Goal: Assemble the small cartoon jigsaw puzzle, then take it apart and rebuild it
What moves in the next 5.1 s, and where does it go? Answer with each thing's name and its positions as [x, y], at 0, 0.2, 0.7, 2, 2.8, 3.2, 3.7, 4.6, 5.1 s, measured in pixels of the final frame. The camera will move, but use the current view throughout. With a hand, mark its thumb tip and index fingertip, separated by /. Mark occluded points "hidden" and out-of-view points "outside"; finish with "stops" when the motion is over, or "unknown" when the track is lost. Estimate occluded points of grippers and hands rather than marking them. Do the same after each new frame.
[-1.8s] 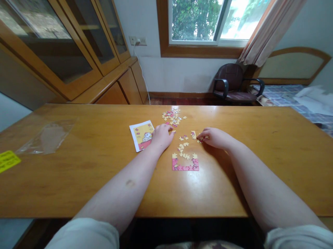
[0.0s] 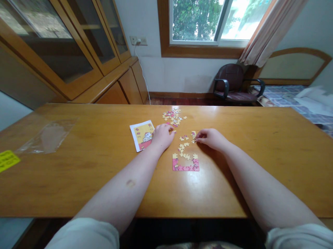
left hand: [173, 131]/[173, 130] [173, 131]/[173, 130] [173, 131]/[173, 130] [174, 131]/[173, 130] [174, 132]/[173, 130] [173, 132]/[173, 130] [173, 131]/[173, 130] [188, 151]/[193, 141] [184, 139]/[188, 132]
right hand: [197, 140]/[197, 140] [198, 141]/[197, 140] [197, 143]/[197, 142] [197, 141]/[197, 141] [198, 141]/[195, 141] [198, 141]/[194, 142] [199, 140]/[196, 141] [199, 139]/[198, 142] [205, 129]/[204, 133]

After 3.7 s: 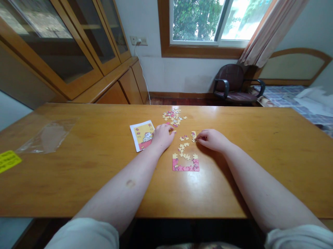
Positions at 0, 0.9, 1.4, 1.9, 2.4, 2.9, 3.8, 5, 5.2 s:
yellow puzzle piece: hidden hidden [206, 137] [206, 136] [206, 136] [198, 133] [181, 141] [179, 144] [179, 144]
left hand: [173, 131]/[173, 130] [188, 152]/[193, 142] [184, 139]/[188, 132] [169, 128]/[171, 128] [170, 131]/[172, 129] [175, 132]/[173, 131] stops
right hand: [199, 140]/[196, 141] [199, 139]/[198, 142] [205, 129]/[204, 134] [208, 133]/[207, 134] [208, 138]/[207, 137] [199, 134]/[198, 132] [181, 142]/[180, 143] [180, 150]/[180, 150] [182, 149]/[180, 150]

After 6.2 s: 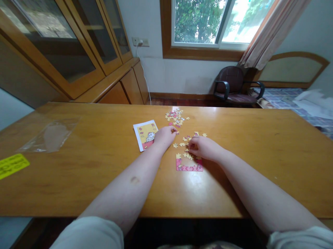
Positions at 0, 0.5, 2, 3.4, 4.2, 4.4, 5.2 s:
yellow and pink puzzle piece: [185, 139] [185, 139] [183, 139] [179, 139] [177, 140] stops
right hand: [191, 151]/[190, 151] [204, 131]/[204, 131] [187, 146]/[184, 144] [184, 148]/[180, 142] [183, 149]/[179, 140] [194, 133]/[193, 130] [206, 143]/[205, 143]

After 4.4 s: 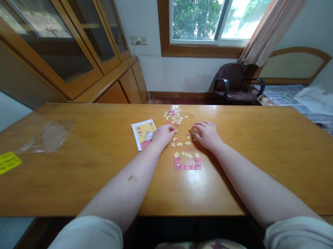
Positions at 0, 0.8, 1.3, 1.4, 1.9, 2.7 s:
small yellow puzzle piece: hidden [201, 139] [202, 138] [202, 137] [178, 132] [177, 132]
right hand: [193, 131]/[191, 128] [204, 141]/[204, 141] [204, 141]/[204, 141] [204, 140]/[204, 140] [183, 134]/[180, 134] [181, 133]/[180, 132]

